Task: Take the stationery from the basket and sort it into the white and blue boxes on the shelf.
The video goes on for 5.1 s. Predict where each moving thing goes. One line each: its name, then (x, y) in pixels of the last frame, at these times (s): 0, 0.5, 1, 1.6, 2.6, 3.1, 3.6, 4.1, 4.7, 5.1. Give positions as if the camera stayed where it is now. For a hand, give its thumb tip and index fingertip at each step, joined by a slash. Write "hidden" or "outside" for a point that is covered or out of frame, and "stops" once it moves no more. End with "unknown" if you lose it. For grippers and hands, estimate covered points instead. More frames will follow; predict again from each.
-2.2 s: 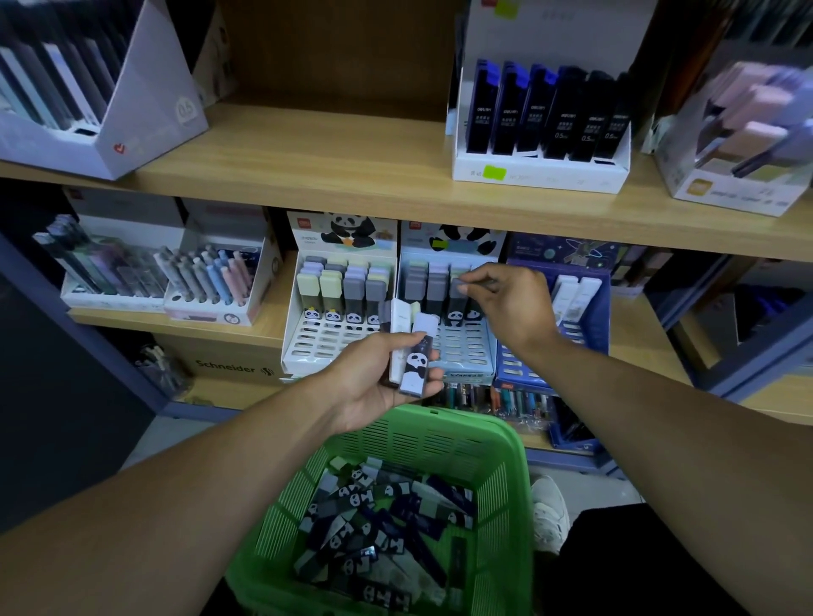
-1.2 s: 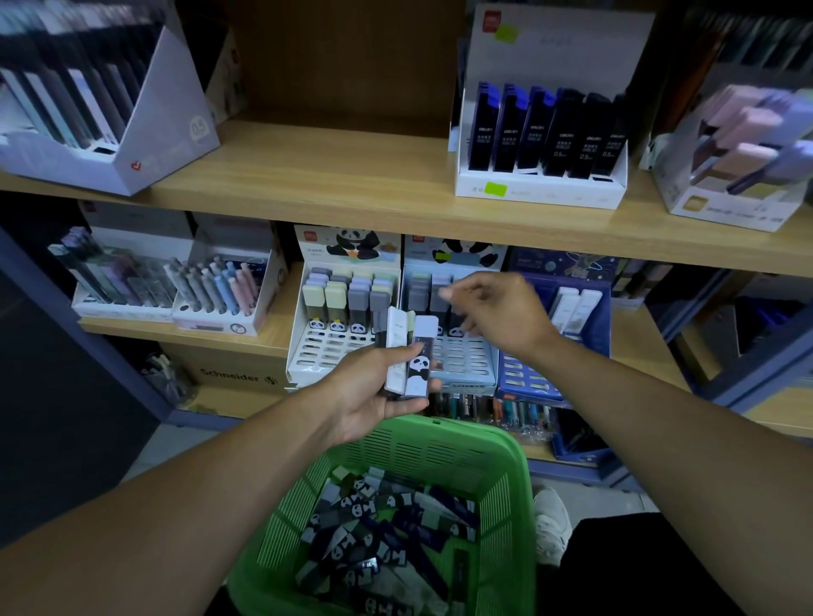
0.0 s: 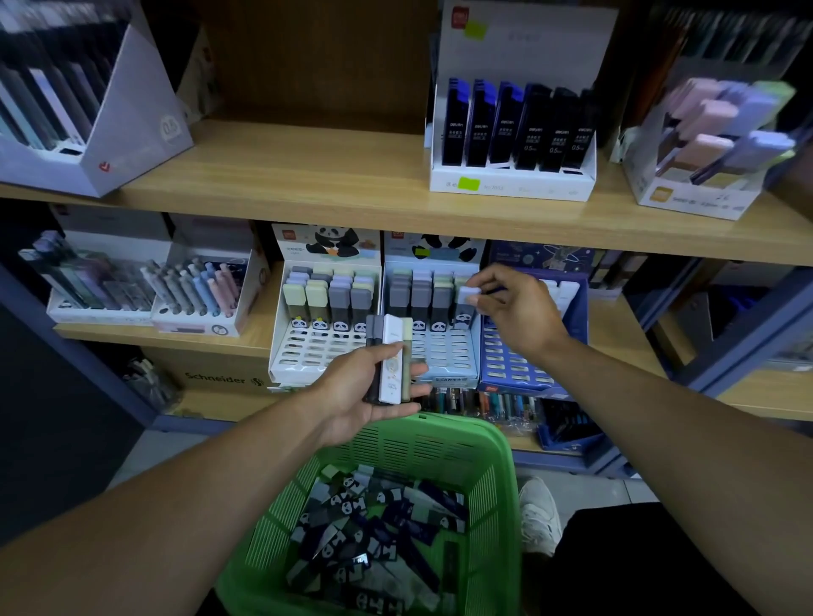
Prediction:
white lead case: (391, 358) (393, 356) (397, 354) (428, 348) (565, 309) stops
yellow-capped panda lead case: (406, 358) (406, 364) (407, 354) (409, 342) (456, 361) (468, 364) (473, 365) (477, 362) (476, 360) (478, 354)
grey panda lead case: (373, 343) (374, 344) (377, 343) (384, 348) (435, 368) (446, 371) stops
left hand: (398, 346)/(415, 351) (400, 341)/(410, 350) (402, 339)/(411, 347) (422, 336)/(427, 348) (469, 355)/(471, 356) (480, 359)/(480, 360) (482, 355)/(485, 359) (484, 352)/(486, 355) (486, 356)/(489, 357) (484, 359)/(491, 352)
right hand: (470, 298)/(466, 287) (466, 292)/(463, 290) (472, 292)/(468, 293) (441, 313)/(442, 313) (568, 299)/(566, 296) (574, 304)/(577, 300) (585, 289)/(585, 283) (581, 286)/(575, 283) (592, 292)/(584, 294) (487, 317)/(484, 315)

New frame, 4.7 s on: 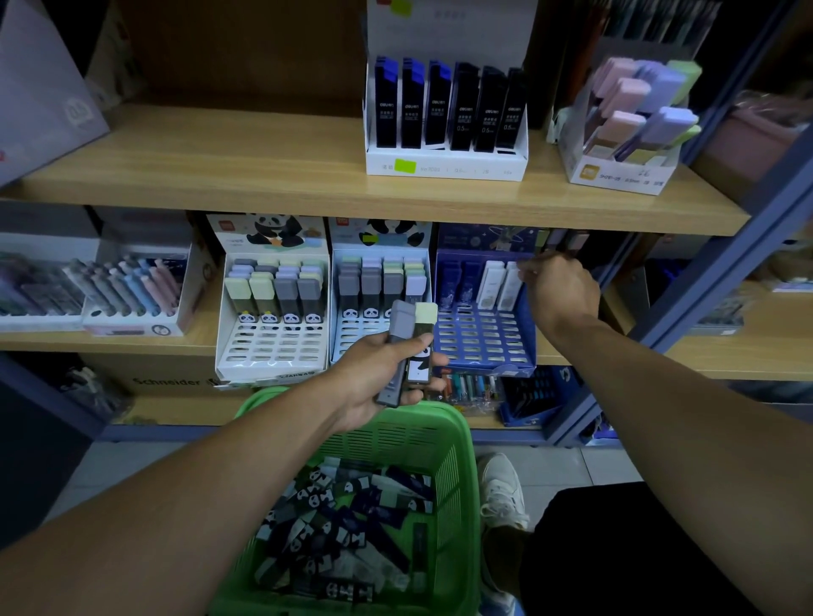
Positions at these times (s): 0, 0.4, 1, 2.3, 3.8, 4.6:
yellow-capped panda lead case: (422, 343) (424, 336) (390, 295) (233, 303) (222, 299) (222, 299)
grey panda lead case: (396, 353) (398, 353) (334, 361) (162, 341) (266, 336) (254, 300)
grey panda lead case: hidden hidden (319, 321) (195, 344) (239, 329) (215, 355)
left hand: (432, 338)/(437, 339) (430, 341)/(438, 334) (335, 331)/(347, 333) (216, 340)/(216, 342) (258, 314)/(289, 323) (217, 346)/(238, 341)
right hand: (537, 270)/(530, 273) (433, 300)/(432, 298) (402, 271)/(402, 262) (242, 291)/(238, 289) (264, 281)/(278, 292) (248, 284)/(253, 280)

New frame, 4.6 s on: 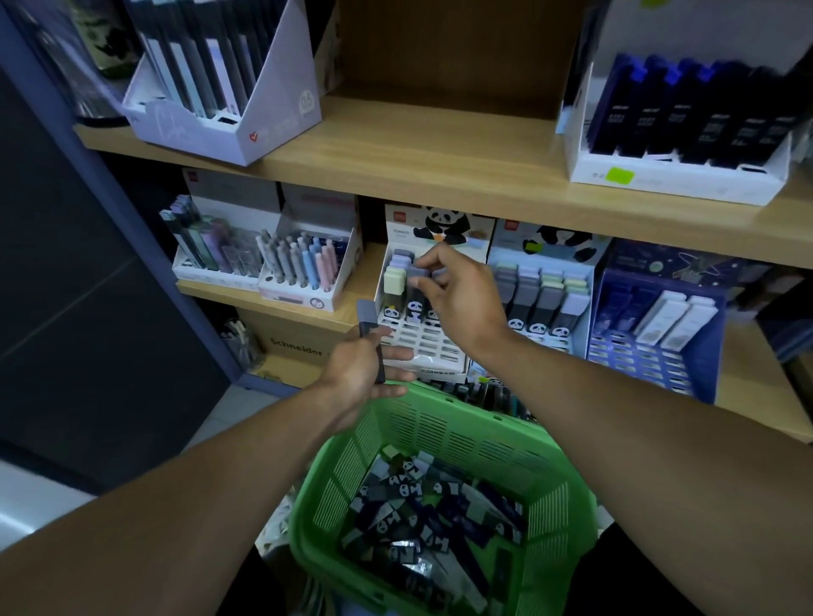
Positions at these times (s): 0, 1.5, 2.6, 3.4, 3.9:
grey panda lead case: (371, 338) (439, 312) (432, 302) stops
left hand: (375, 330)/(391, 328) (437, 311)/(442, 287) (405, 315)/(432, 267) (406, 328)/(426, 269) (415, 331)/(431, 269)
right hand: (414, 276)/(419, 273) (459, 289)/(463, 278) (447, 292)/(449, 287) (442, 289)/(441, 290) (445, 290)/(437, 288)

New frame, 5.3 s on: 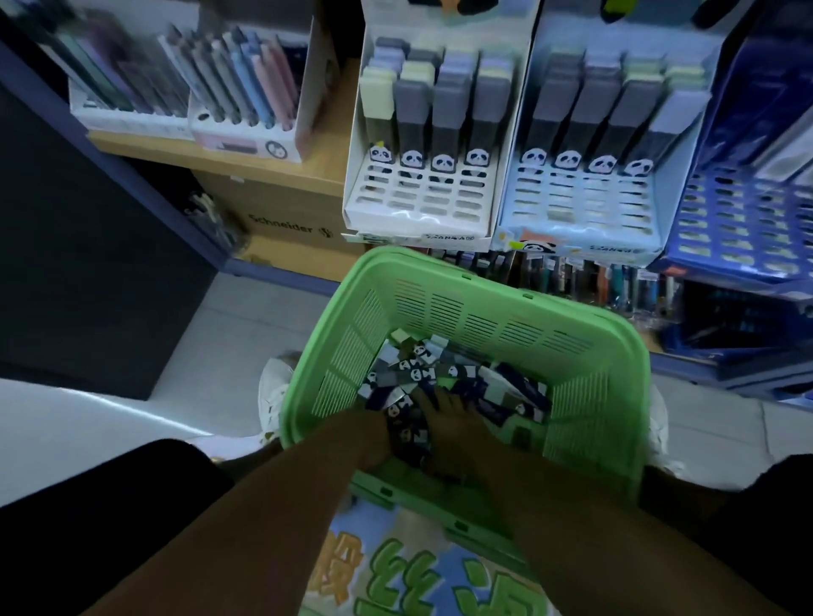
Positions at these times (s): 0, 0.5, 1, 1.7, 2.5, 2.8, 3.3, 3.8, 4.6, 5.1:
white lead case: hidden hidden hidden hidden hidden hidden hidden hidden (468, 286) (636, 101)
bunch of green, grey and blue lead cases: hidden hidden hidden (415, 341) (373, 363) (390, 350) (399, 373) (402, 372) (460, 306) (574, 178)

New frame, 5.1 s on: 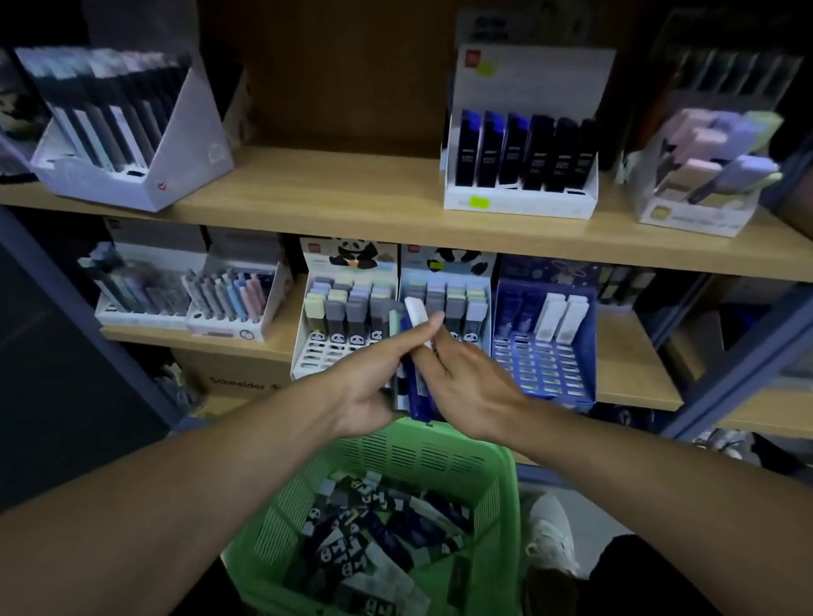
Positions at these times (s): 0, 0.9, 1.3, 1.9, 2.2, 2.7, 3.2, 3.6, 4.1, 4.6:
white lead case: (419, 324) (438, 336) (501, 328) (567, 321) (557, 324) (559, 321) (557, 324) (558, 322) stops
dark blue lead case: (420, 387) (404, 362) (440, 376) (495, 387) (491, 387) (492, 385) (492, 385) (486, 382) (487, 379) (544, 337)
bunch of green, grey and blue lead cases: (399, 356) (379, 334) (421, 366) (467, 366) (463, 366) (466, 362) (465, 362) (459, 360) (459, 359) (451, 367)
left hand: (446, 317)/(454, 350) (426, 336)/(428, 339) (453, 346)/(459, 360) (504, 366)/(512, 381) (498, 367)/(504, 379) (499, 364)/(507, 375) (499, 363)/(508, 376) (493, 361)/(500, 368) (500, 355)/(503, 370) (472, 362)/(478, 364)
right hand: (413, 338)/(417, 310) (448, 339)/(431, 349) (499, 330)/(514, 287) (571, 319)/(567, 310) (558, 318)/(552, 311) (570, 308)/(565, 301) (569, 305)/(564, 304) (552, 297)/(550, 291) (485, 344)/(487, 355) (536, 308)/(551, 306)

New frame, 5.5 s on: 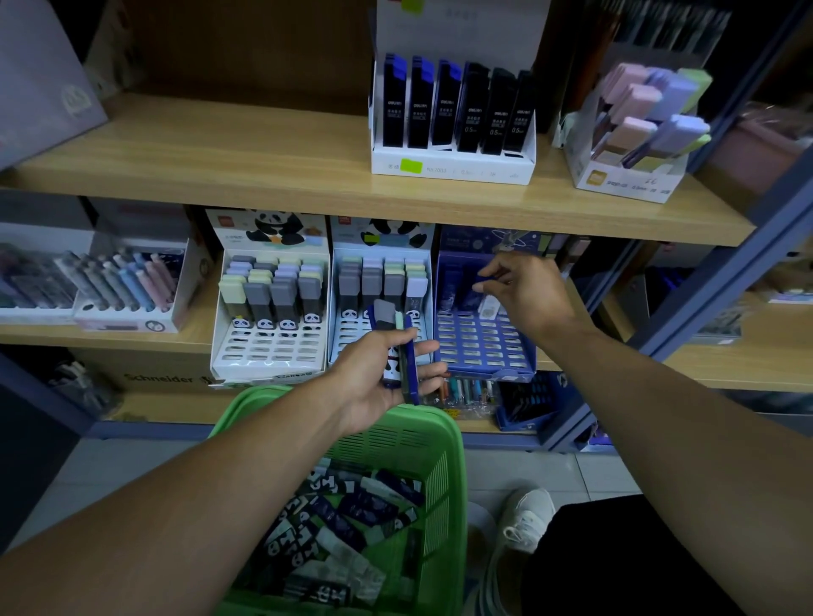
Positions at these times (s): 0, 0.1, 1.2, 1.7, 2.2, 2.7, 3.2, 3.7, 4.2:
dark blue lead case: (410, 362) (411, 362) (408, 362) (409, 360) (401, 378) (469, 294) (461, 297) (457, 294) (455, 292)
bunch of green, grey and blue lead cases: (387, 345) (388, 345) (387, 347) (385, 332) (393, 331) (401, 363) (404, 350) (408, 347) (405, 341)
left hand: (416, 334)/(424, 340) (418, 333)/(424, 339) (417, 337)/(429, 345) (422, 331)/(430, 343) (441, 344)/(424, 345) (415, 349)/(424, 354) (414, 329)/(426, 344) (415, 339)/(431, 345) (417, 335)/(427, 339)
right hand: (480, 284)/(482, 282) (486, 281)/(487, 277) (487, 277)/(480, 266) (428, 316)/(426, 326) (427, 336)/(423, 335) (491, 279)/(491, 264) (461, 286)/(456, 281) (468, 273)/(463, 270) (461, 270)/(459, 266)

